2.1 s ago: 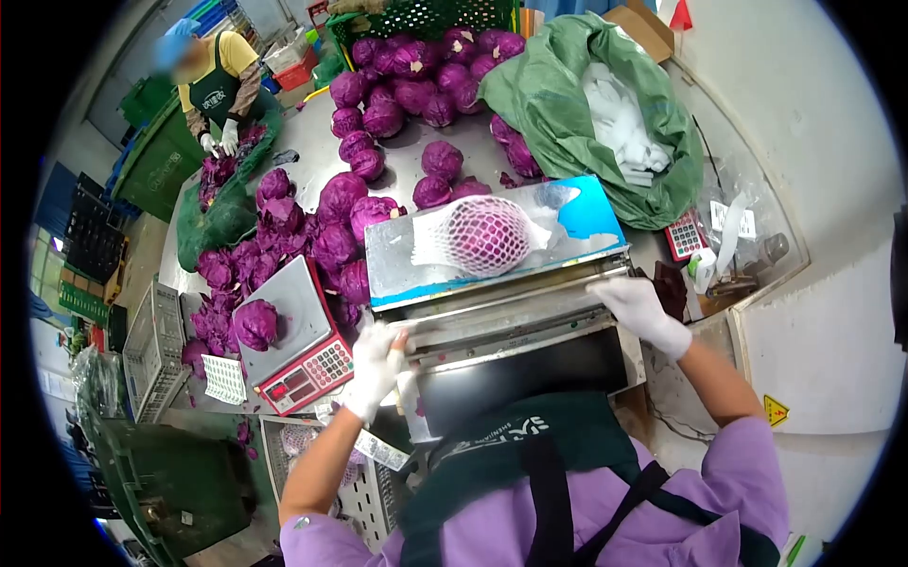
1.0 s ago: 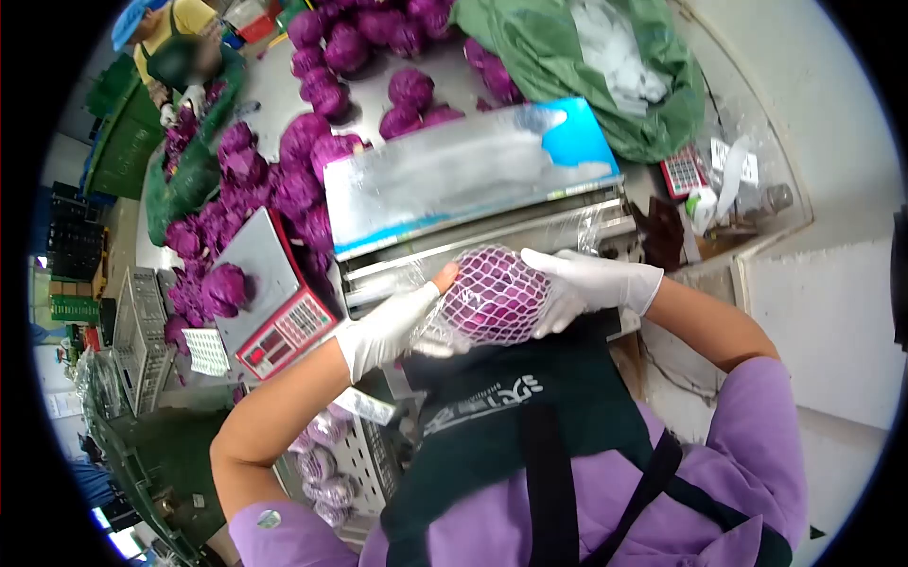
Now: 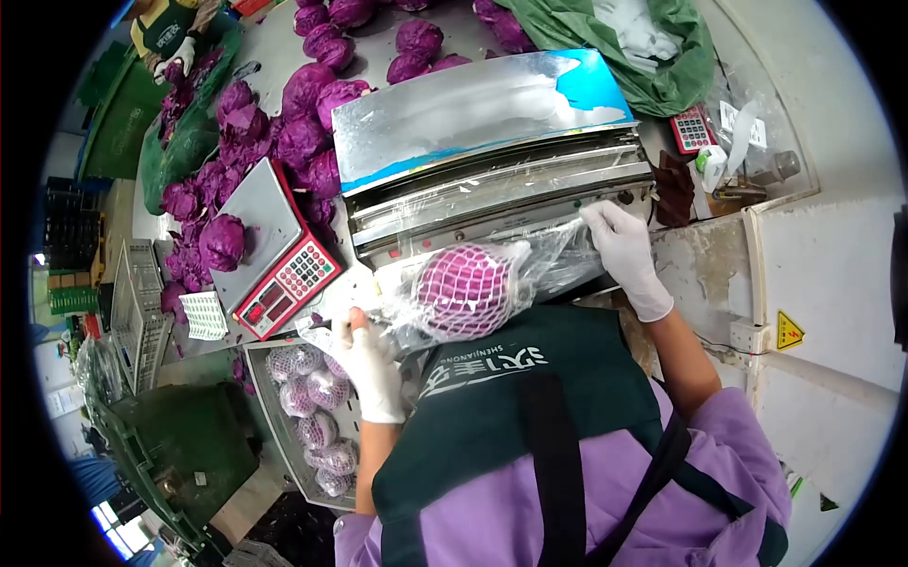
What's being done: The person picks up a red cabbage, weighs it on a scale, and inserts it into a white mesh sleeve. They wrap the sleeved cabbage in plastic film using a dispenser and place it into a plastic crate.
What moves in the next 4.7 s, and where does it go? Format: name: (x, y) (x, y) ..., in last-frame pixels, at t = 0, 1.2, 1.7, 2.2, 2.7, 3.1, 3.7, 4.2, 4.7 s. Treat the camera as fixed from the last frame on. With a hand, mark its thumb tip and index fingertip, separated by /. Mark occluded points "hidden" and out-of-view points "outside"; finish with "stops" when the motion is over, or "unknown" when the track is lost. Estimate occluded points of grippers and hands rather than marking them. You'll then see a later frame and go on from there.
red cabbage in white mesh sleeve: (463, 291) (395, 367) (380, 336) (348, 404) (346, 406) (349, 406) (341, 426) hidden hidden
clear plastic film: (546, 258) (397, 359) (385, 330) (348, 404) (346, 405) (349, 406) (340, 426) hidden hidden
left hand: (354, 309)/(360, 319) (390, 310)/(407, 295) (311, 358)/(347, 306) (332, 419)/(341, 414) (329, 414)/(334, 414) (335, 436)/(349, 427) (328, 443)/(339, 425) (244, 355)/(230, 371) (312, 90)/(288, 84)
right hand: (584, 211)/(582, 217) (332, 342)/(330, 325) (332, 260)/(325, 287) (358, 286)/(357, 305) (354, 296)/(357, 311) (347, 308)/(350, 318) (352, 307)/(354, 316) (367, 294)/(368, 296) (430, 223)/(425, 216)

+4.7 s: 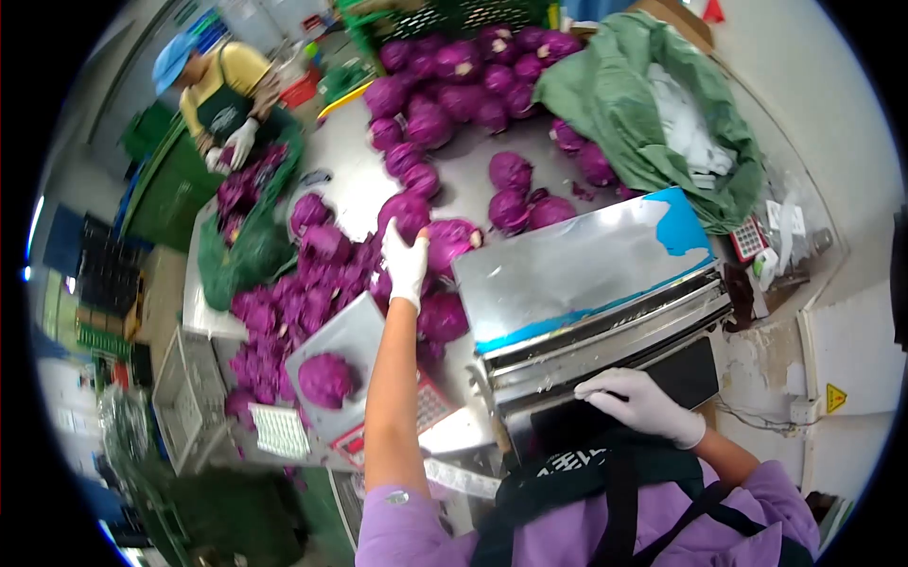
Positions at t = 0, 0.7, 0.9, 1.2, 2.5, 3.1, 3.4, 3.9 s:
red cabbage: (596, 163) (596, 163) (596, 163) (596, 155) (552, 182) (509, 313) (470, 358) (371, 431)
white mesh sleeve: hidden hidden hidden hidden (740, 105) (681, 293) (658, 361) (531, 404)
left hand: (425, 232)/(393, 219) (541, 174)/(523, 136) (593, 173)/(574, 142) (616, 167)/(586, 143) (581, 216)/(504, 155) (559, 328)/(445, 309) (523, 360)/(407, 366) (399, 466)/(326, 419)
right hand: (595, 394)/(587, 386) (673, 199)/(679, 192) (672, 194)/(677, 196) (692, 158)/(698, 136) (756, 142)/(755, 140) (574, 372)/(583, 284) (533, 381)/(515, 316) (362, 337)/(360, 333)

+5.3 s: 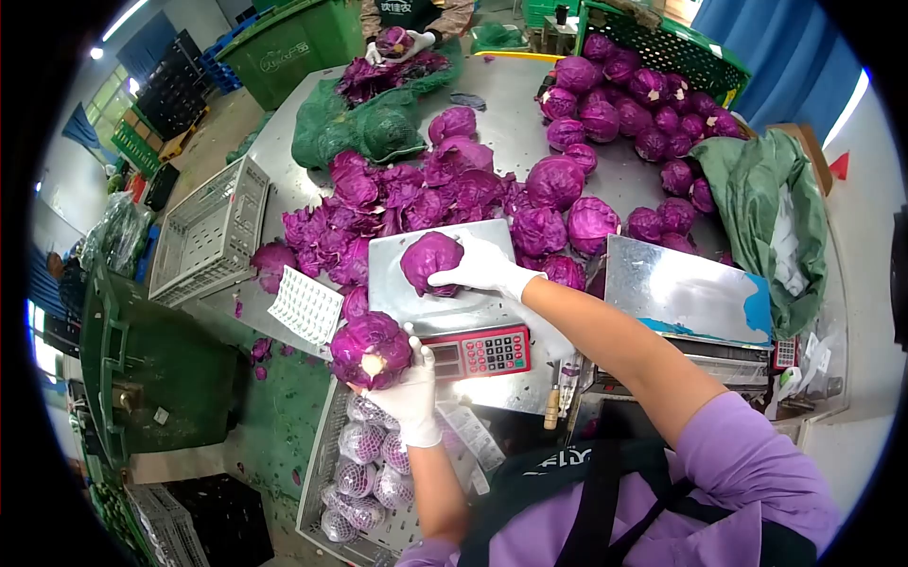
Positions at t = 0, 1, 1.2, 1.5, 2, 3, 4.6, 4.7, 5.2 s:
red cabbage: (370, 352) (459, 254) (463, 258) (453, 269) (453, 269) (453, 269) (466, 300) (482, 308) (601, 358)
red cabbage: (431, 264) (555, 184) (559, 191) stops
white mesh sleeve: (546, 333) (628, 281) (630, 269) (599, 321) (569, 471) (558, 461) (493, 326) (521, 360) (613, 365)
left hand: (345, 376)/(386, 325) (475, 269)/(425, 248) (483, 277)/(436, 234) (528, 282)/(486, 241) (626, 336)/(641, 306) (548, 369)/(572, 346) (451, 317)/(476, 301) (443, 309)/(475, 300) (566, 345)/(575, 329)
right hand: (436, 285)/(450, 236) (564, 199)/(590, 169) (572, 182)/(578, 171) (586, 218)/(558, 219) (630, 332)/(625, 308) (605, 379)/(602, 367) (540, 317)/(511, 318) (582, 367)/(554, 354) (681, 318)/(664, 323)

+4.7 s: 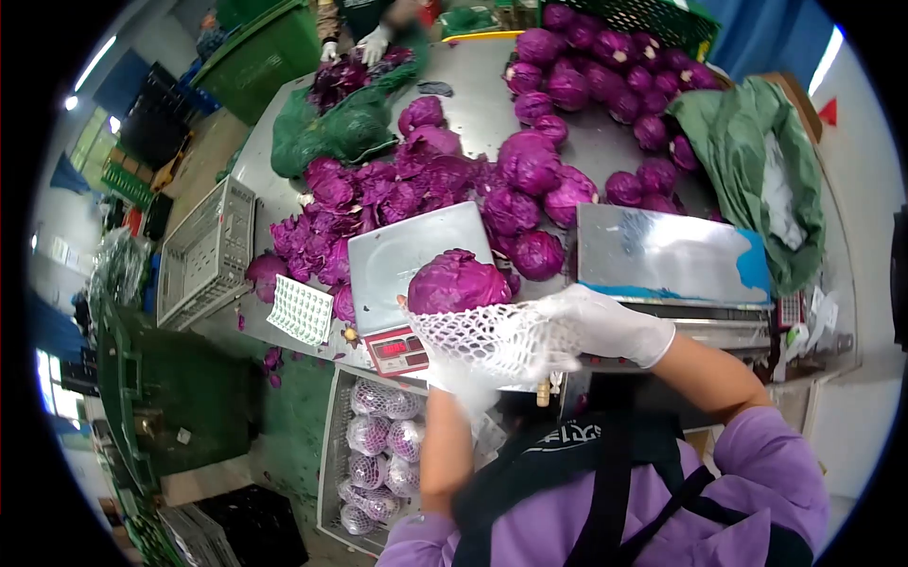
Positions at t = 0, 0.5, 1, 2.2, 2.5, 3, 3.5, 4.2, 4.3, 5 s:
red cabbage: (458, 292) (577, 331) (720, 271) (743, 267) (743, 267) (743, 258) (696, 410) (704, 407) (704, 403) (579, 420)
white mesh sleeve: (490, 340) (587, 338) (720, 273) (740, 265) (740, 265) (744, 257) (696, 411) (707, 411) (706, 406) (582, 421)
clear plastic film: hidden hidden hidden (713, 331) (810, 339) (721, 282) (709, 375) (727, 393) (722, 391) (574, 415)
left hand: (418, 297)/(452, 284) (542, 320)/(553, 304) (696, 255)/(688, 264) (642, 336)/(655, 322) (776, 350)/(765, 321) (722, 277)/(715, 224) (681, 381)/(674, 410) (617, 397)/(620, 405) (609, 390)/(613, 399) (555, 373)/(557, 374)
right hand: (539, 344)/(510, 333) (654, 284)/(636, 290) (756, 269)/(743, 251) (763, 339)/(760, 333) (846, 333)/(839, 330) (734, 291)/(732, 228) (715, 383)/(688, 416) (754, 379)/(746, 383) (753, 370)/(745, 373) (601, 388)/(601, 378)

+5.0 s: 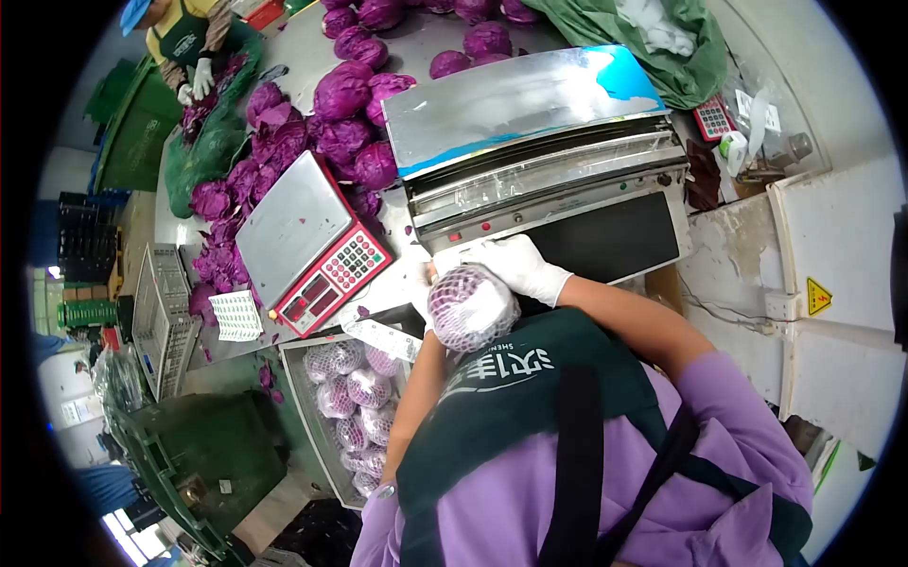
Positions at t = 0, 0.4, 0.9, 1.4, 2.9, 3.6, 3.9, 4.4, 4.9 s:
red cabbage: (470, 306) (452, 389) (466, 379) (375, 435) hidden hidden hidden hidden hidden
red cabbage: (487, 40) (487, 40) (487, 40) (487, 40) (487, 40) (493, 40) (482, 22) outside (447, 20)
white mesh sleeve: (472, 306) (452, 389) (463, 380) (374, 436) hidden hidden hidden hidden hidden
white mesh sleeve: hidden hidden hidden hidden hidden hidden hidden (640, 24) (665, 11)
clear plastic film: (472, 303) (463, 378) (487, 362) (384, 426) hidden hidden hidden hidden hidden
left hand: (444, 268)/(445, 269) (445, 299)/(448, 275) (409, 357)/(456, 320) (356, 458)/(366, 428) (334, 109)/(331, 105) (503, 39)/(475, 27) (476, 11)/(476, 21) outside (403, 20)/(464, 18)
right hand: (475, 264)/(472, 254) (396, 367)/(386, 349) (412, 341)/(410, 360) (392, 321)/(393, 331) (539, 244)/(528, 242) (650, 37)/(641, 40) (653, 32)/(655, 35) (624, 38)/(625, 36) (697, 24)/(693, 14)

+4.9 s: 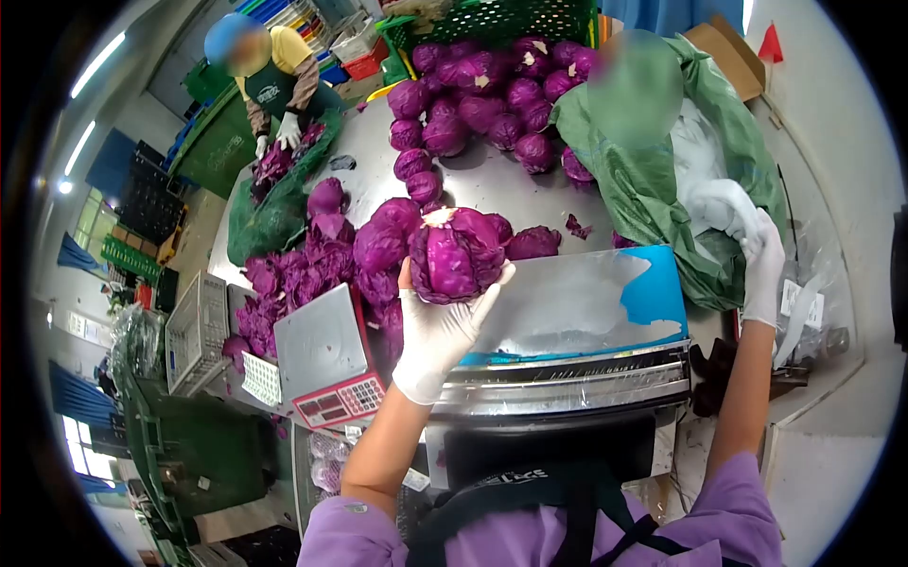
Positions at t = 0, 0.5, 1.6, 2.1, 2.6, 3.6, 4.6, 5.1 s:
red cabbage: (455, 255) (345, 345) (298, 361) (293, 368) (293, 368) (298, 381) (416, 413) (550, 308)
white mesh sleeve: (725, 203) (621, 249) (391, 354) (315, 417) (351, 463) (296, 391) (404, 416) (537, 313)
left hand: (407, 257)/(479, 243) (308, 357)/(360, 330) (317, 384)/(303, 362) (331, 391)/(342, 364) (332, 392)/(345, 386) (275, 401)/(286, 368) (370, 398)/(403, 384) (499, 348)/(510, 323)
right hand: (756, 226)/(755, 206) (696, 273)/(687, 253) (424, 365)/(420, 345) (352, 409)/(353, 397) (332, 384)/(338, 386) (275, 357)/(283, 353) (413, 426)/(397, 415) (584, 316)/(591, 280)

